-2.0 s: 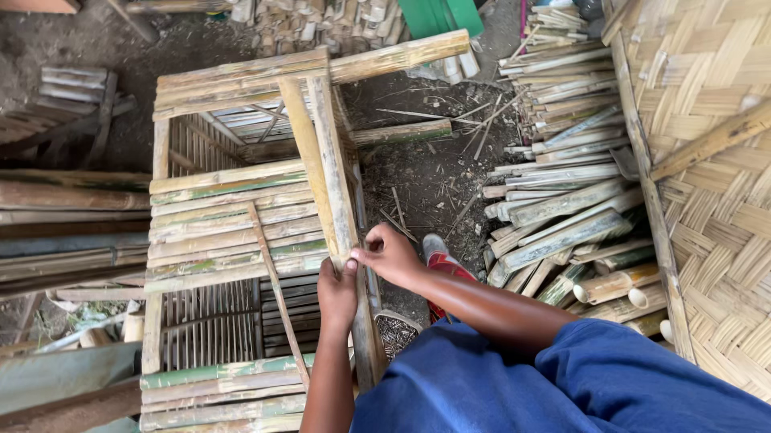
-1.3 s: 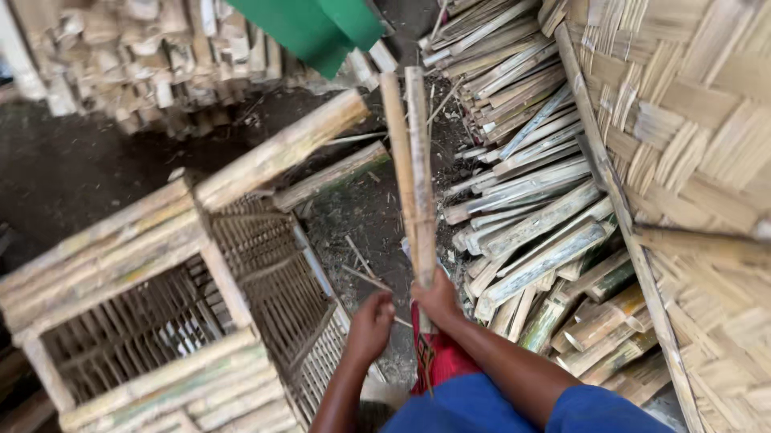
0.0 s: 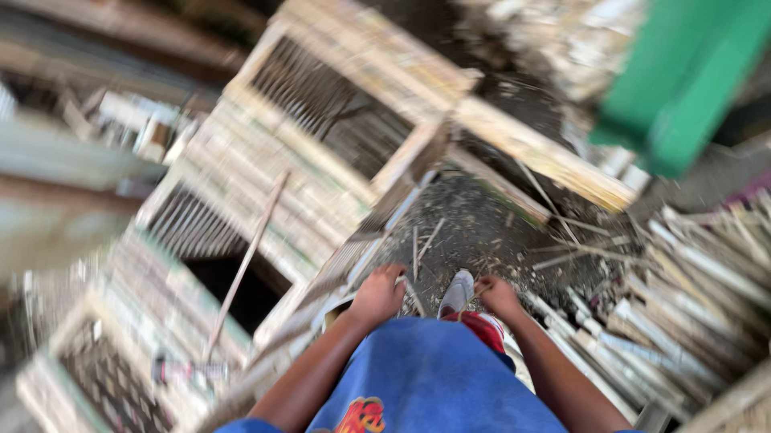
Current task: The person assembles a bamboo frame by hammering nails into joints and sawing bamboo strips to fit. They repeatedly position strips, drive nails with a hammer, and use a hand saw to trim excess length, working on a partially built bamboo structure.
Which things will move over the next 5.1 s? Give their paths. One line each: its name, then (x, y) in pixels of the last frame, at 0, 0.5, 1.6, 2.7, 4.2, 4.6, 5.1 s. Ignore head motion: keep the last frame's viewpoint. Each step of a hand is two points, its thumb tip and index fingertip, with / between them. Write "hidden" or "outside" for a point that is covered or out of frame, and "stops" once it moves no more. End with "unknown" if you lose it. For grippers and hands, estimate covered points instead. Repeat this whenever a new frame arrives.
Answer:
thin brown bamboo strip: (247, 265) (247, 265) (247, 265) (306, 240) (406, 178) (425, 165) (408, 188)
red-handled claw hammer: (190, 370) (190, 370) (185, 303) (372, 231) (490, 58) (501, 84) (484, 65)
left hand: (401, 284)/(402, 271) (274, 351)/(276, 342) (235, 356)/(239, 339) (279, 271)/(278, 258) (395, 199)/(384, 179) (482, 248)/(478, 244) (478, 254)/(474, 255)
right hand: (476, 285)/(478, 284) (306, 298)/(304, 288) (223, 312)/(224, 294) (374, 272)/(388, 276) (477, 86)/(481, 82) (469, 76)/(470, 76) (476, 89)/(478, 86)

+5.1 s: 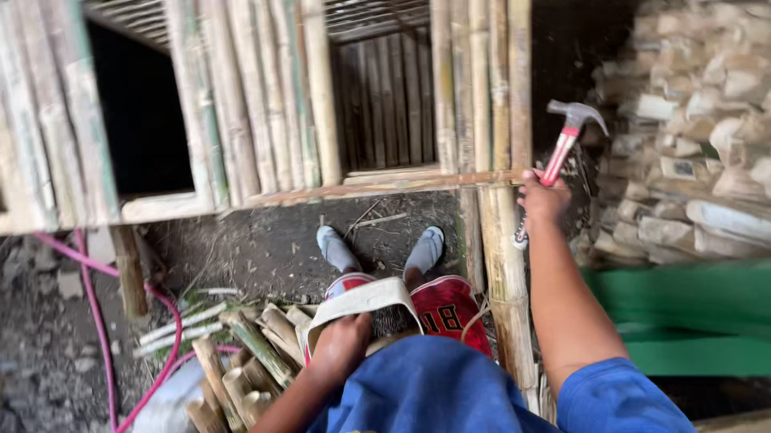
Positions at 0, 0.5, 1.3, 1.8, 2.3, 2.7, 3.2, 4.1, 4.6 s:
red-handled claw hammer: (555, 162) (555, 164) (542, 228) (531, 228) (537, 225) (539, 247) (508, 215) (459, 229) (466, 241)
left hand: (365, 333)/(364, 327) (499, 191)/(506, 186) (523, 171)/(529, 148) (522, 174)/(527, 151) (505, 165)/(524, 142) (482, 189)/(495, 174) (328, 330)/(340, 311) (418, 208)/(420, 198) (453, 178)/(456, 174)
right hand: (526, 173)/(532, 170) (527, 173)/(531, 172) (531, 241)/(525, 241) (515, 240)/(519, 251) (521, 236)/(524, 240) (517, 240)/(516, 245) (498, 227)/(499, 231) (451, 236)/(447, 245) (459, 253)/(452, 254)

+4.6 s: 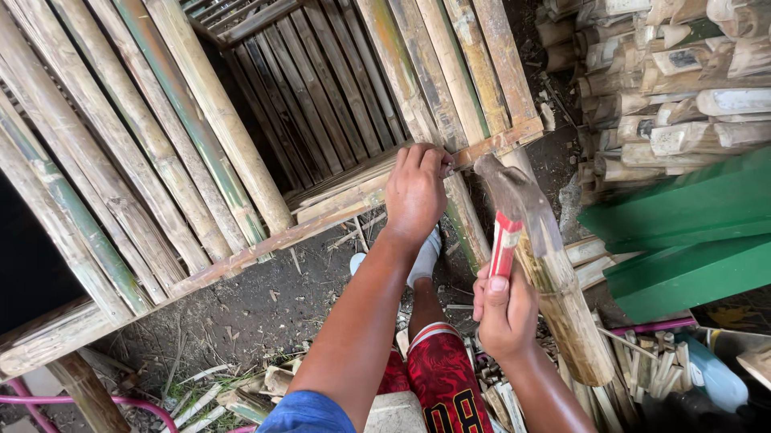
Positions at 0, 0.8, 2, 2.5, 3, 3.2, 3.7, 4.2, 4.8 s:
thin brown bamboo strip: (359, 206) (353, 207) (342, 195) (342, 195) (342, 195) (342, 195) hidden hidden hidden
red-handled claw hammer: (502, 253) (517, 235) (525, 256) (518, 173) (486, 84) (454, 92) hidden hidden hidden
left hand: (443, 166)/(446, 160) (407, 187)/(407, 162) (381, 249)/(380, 202) (399, 381)/(381, 344) outside outside outside outside outside
right hand: (496, 271)/(481, 271) (517, 270)/(500, 278) (517, 256)/(497, 242) (511, 189)/(508, 202) (463, 120)/(500, 64) (367, 167)/(363, 110) outside outside outside

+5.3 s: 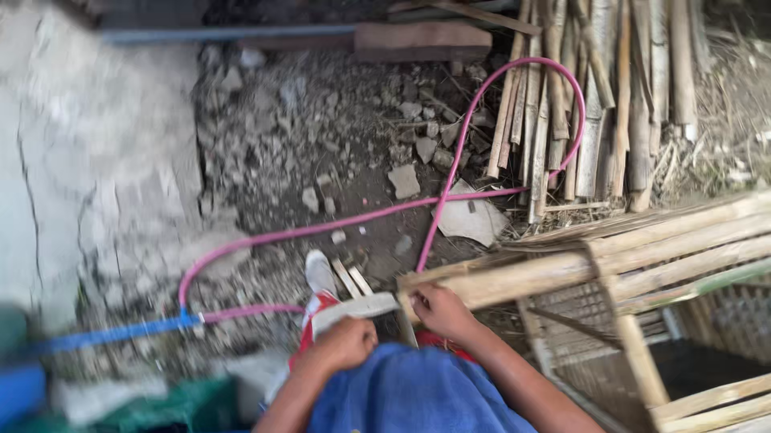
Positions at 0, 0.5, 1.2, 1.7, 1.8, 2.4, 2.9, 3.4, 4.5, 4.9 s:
hand saw with orange and black handle: hidden hidden hidden outside outside outside outside (526, 106) outside outside
left hand: (371, 341)/(371, 343) (223, 264)/(226, 267) (434, 66)/(441, 67) outside outside outside outside (441, 98)/(446, 109) (323, 320)/(338, 335) (345, 391)/(352, 399)
right hand: (412, 301)/(413, 295) (306, 224)/(309, 220) (483, 96)/(487, 93) outside outside outside (684, 29)/(713, 10) (430, 125)/(447, 143) (263, 404)/(273, 422) outside

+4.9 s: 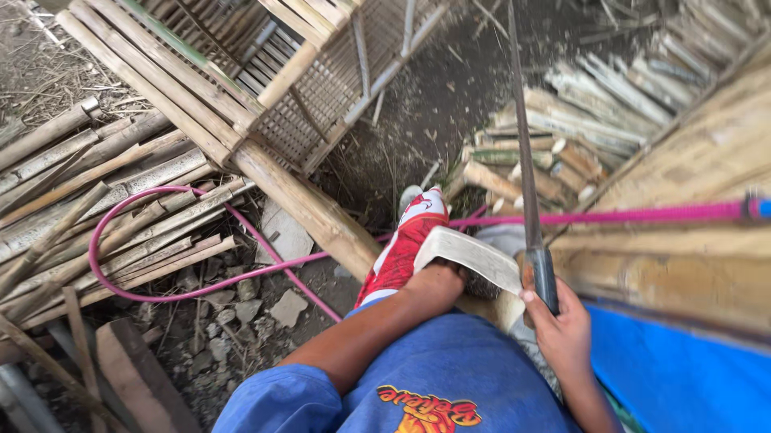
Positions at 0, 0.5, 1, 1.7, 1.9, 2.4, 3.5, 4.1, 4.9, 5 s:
hand saw with orange and black handle: (529, 192) (535, 27) outside outside outside outside outside outside outside outside
left hand: (457, 284)/(461, 271) (441, 162)/(440, 164) outside outside outside outside outside outside outside outside
right hand: (526, 293)/(526, 285) (529, 121)/(530, 118) outside outside outside outside outside outside outside outside

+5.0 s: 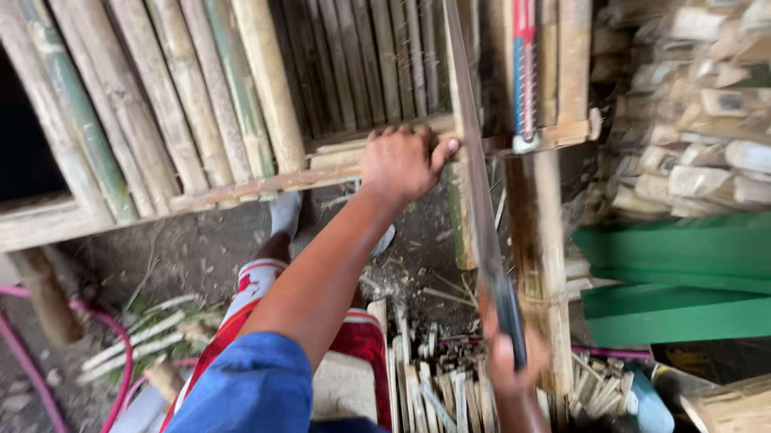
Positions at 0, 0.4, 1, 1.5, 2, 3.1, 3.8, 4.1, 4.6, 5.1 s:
thin brown bamboo strip: (373, 170) (372, 172) (316, 193) (156, 236) (160, 200) (179, 203) (179, 203) (179, 203) (174, 209) (165, 207)
red-handled claw hammer: (524, 46) (524, 46) (524, 46) (524, 46) (554, 31) (289, 337) (313, 291) (330, 286) (327, 284) (311, 283)
hand saw with orange and black handle: (482, 204) (475, 162) (478, 129) outside (167, 6) stops
left hand: (449, 151)/(419, 150) (413, 169)/(427, 139) (393, 178)/(398, 156) (238, 218)/(242, 178) (244, 200)/(254, 174) (154, 369)/(177, 344) outside (207, 236)/(204, 218) (255, 189)/(250, 179) (255, 190)/(241, 166)
right hand: (503, 339)/(492, 331) (505, 296)/(488, 282) (501, 281)/(486, 265) (241, 100)/(224, 53) (539, 86)/(573, 56) (250, 383)/(257, 393) (285, 327)/(295, 332) (302, 313)/(311, 315) (305, 311)/(313, 314) (277, 316)/(286, 314)

